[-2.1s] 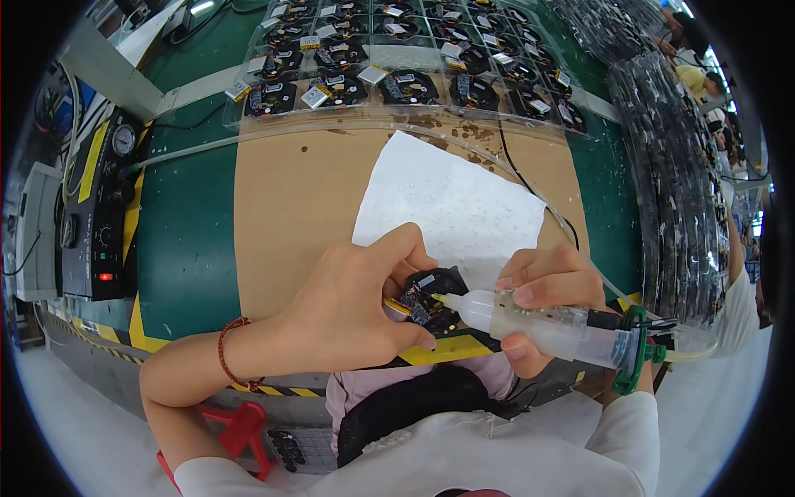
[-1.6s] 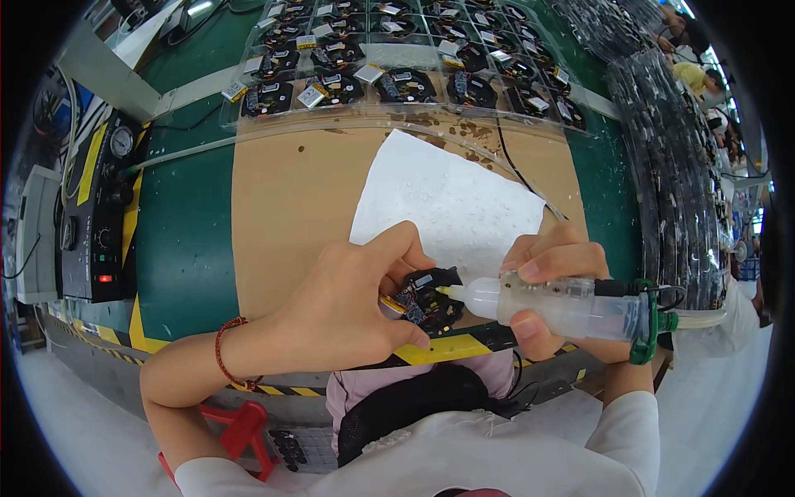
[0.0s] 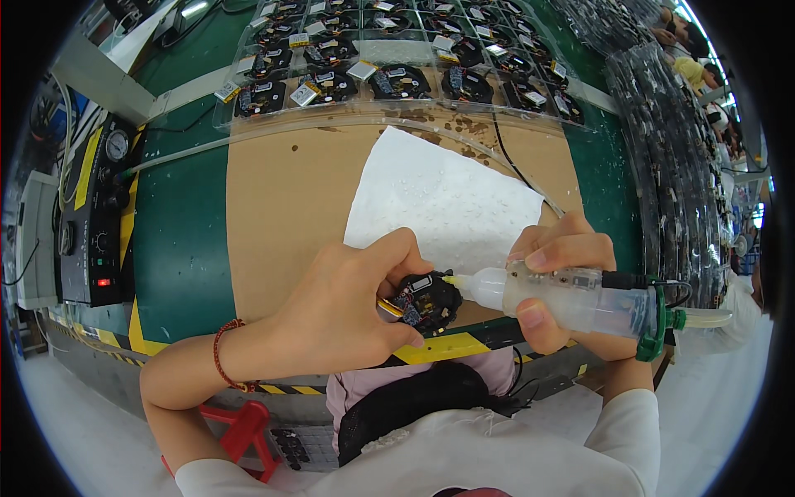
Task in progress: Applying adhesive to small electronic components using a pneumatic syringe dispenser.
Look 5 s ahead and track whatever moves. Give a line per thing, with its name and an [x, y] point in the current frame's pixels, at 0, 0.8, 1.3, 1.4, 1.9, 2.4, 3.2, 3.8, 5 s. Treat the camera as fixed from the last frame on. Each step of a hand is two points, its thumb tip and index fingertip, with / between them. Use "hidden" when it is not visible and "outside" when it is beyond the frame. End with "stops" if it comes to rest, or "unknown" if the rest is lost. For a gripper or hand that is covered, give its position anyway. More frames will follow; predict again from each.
translucent adhesive syringe with green cap: [565, 301] [564, 295] [567, 291] [566, 291] [566, 294] [563, 295] [578, 308] [596, 296] [523, 357]
round black electronic module with battery: [426, 302] [426, 306] [428, 306] [427, 305] [427, 308] [426, 308] [421, 305] [414, 303] [409, 297]
left hand: [416, 335]/[417, 276] [416, 333]/[419, 278] [416, 331]/[422, 278] [414, 332]/[420, 279] [410, 331]/[421, 281] [409, 333]/[422, 281] [425, 342]/[419, 277] [414, 313]/[408, 276] [395, 304]/[397, 286]
right hand: [503, 314]/[541, 260] [507, 312]/[534, 250] [505, 303]/[531, 245] [507, 304]/[532, 245] [502, 308]/[528, 248] [497, 314]/[523, 253] [550, 354]/[576, 272] [557, 318]/[584, 250] [471, 376]/[498, 334]

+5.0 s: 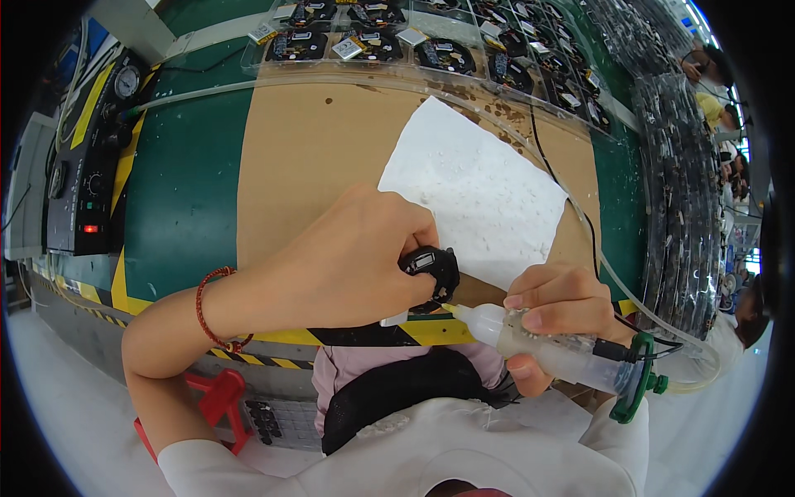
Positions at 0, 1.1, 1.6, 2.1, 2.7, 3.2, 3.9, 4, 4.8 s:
translucent adhesive syringe with green cap: [553, 347] [548, 345] [551, 341] [547, 339] [553, 341] [552, 342] [566, 312] [566, 312] [569, 302]
right hand: [494, 362]/[535, 320] [504, 363]/[535, 321] [506, 364]/[536, 317] [501, 364]/[533, 317] [500, 359]/[537, 308] [502, 360]/[535, 310] [510, 320]/[553, 266] [509, 328]/[549, 270] [510, 308]/[544, 255]

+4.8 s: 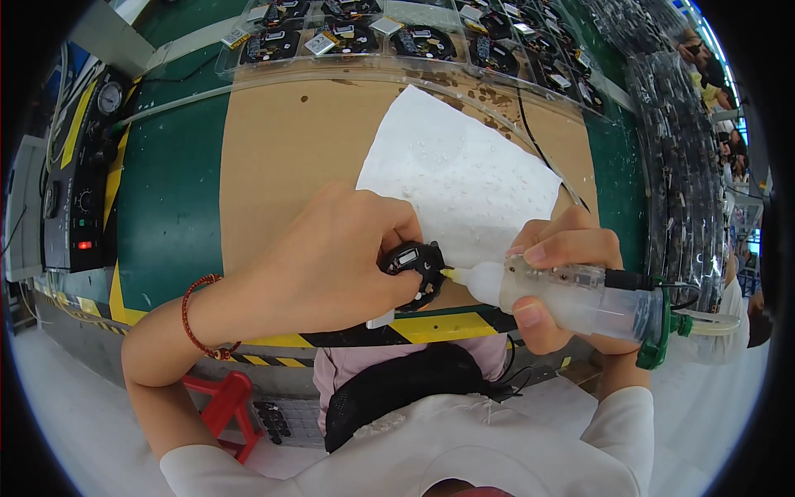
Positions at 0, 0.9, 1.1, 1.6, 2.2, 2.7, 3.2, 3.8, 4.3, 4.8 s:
translucent adhesive syringe with green cap: [565, 299] [568, 304] [568, 302] [586, 302] [542, 288] [528, 280] [544, 253] [591, 195] [585, 174] [586, 159]
round black electronic module with battery: [415, 272] [416, 276] [412, 272] [345, 96] [429, 12] stops
round black electronic module with battery: hidden hidden hidden outside outside outside outside [414, 305] [438, 317] [420, 335]
left hand: [406, 277]/[399, 261] [411, 280]/[403, 267] [407, 277]/[400, 261] [352, 109]/[371, 75] outside outside outside [390, 282]/[411, 266] [413, 364]/[462, 279] [391, 399]/[444, 305]
right hand: [502, 307]/[536, 249] [508, 311]/[542, 254] [502, 307]/[537, 252] [517, 301]/[601, 276] [481, 273]/[547, 257] [469, 271]/[527, 252] [481, 234]/[546, 200] [538, 178]/[571, 136] [537, 156]/[572, 120] [541, 141]/[567, 119]

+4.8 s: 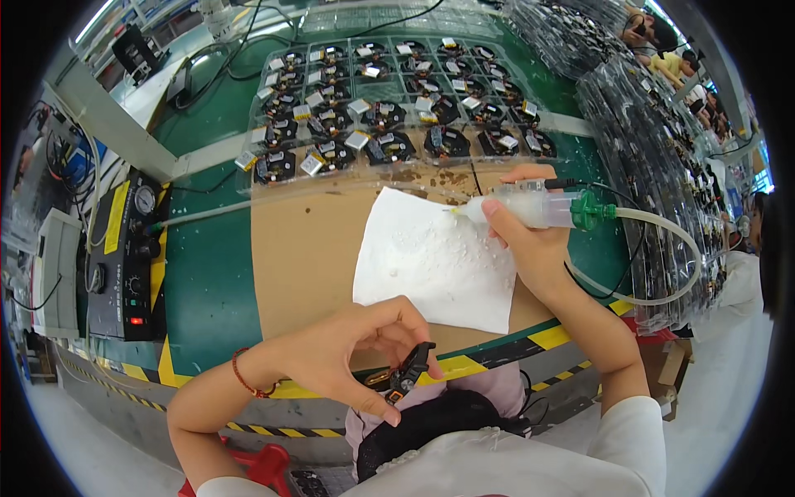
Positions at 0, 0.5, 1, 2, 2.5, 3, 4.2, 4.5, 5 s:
translucent adhesive syringe with green cap: [532, 209] [532, 210] [505, 296] [504, 283] [506, 281] [516, 266] [567, 277] [536, 350] [505, 364]
round black electronic module with battery: [407, 372] [384, 364] [368, 366] [381, 379] [381, 376] [393, 374] [416, 335] [415, 336] [418, 341]
left hand: [396, 423]/[427, 350] [340, 397]/[396, 328] [286, 394]/[381, 344] [322, 403]/[399, 357] [322, 401]/[392, 357] [344, 419]/[399, 344] [416, 379]/[383, 339] [421, 372]/[411, 303] [416, 368]/[419, 322]
right hand: [490, 206]/[508, 180] [492, 213]/[508, 188] [463, 302]/[465, 282] [463, 289]/[469, 265] [461, 294]/[462, 253] [478, 282]/[481, 234] [541, 292]/[567, 227] [492, 382]/[526, 321] [467, 386]/[484, 335]

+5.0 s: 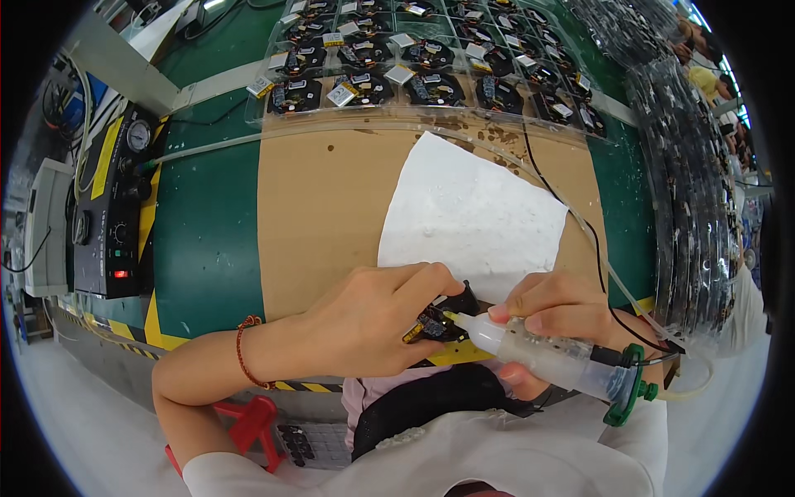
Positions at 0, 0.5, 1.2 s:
translucent adhesive syringe with green cap: [550, 358] [538, 372] [526, 387]
right hand: [499, 374]/[538, 322] [487, 384]/[525, 337] [484, 388]/[520, 364]

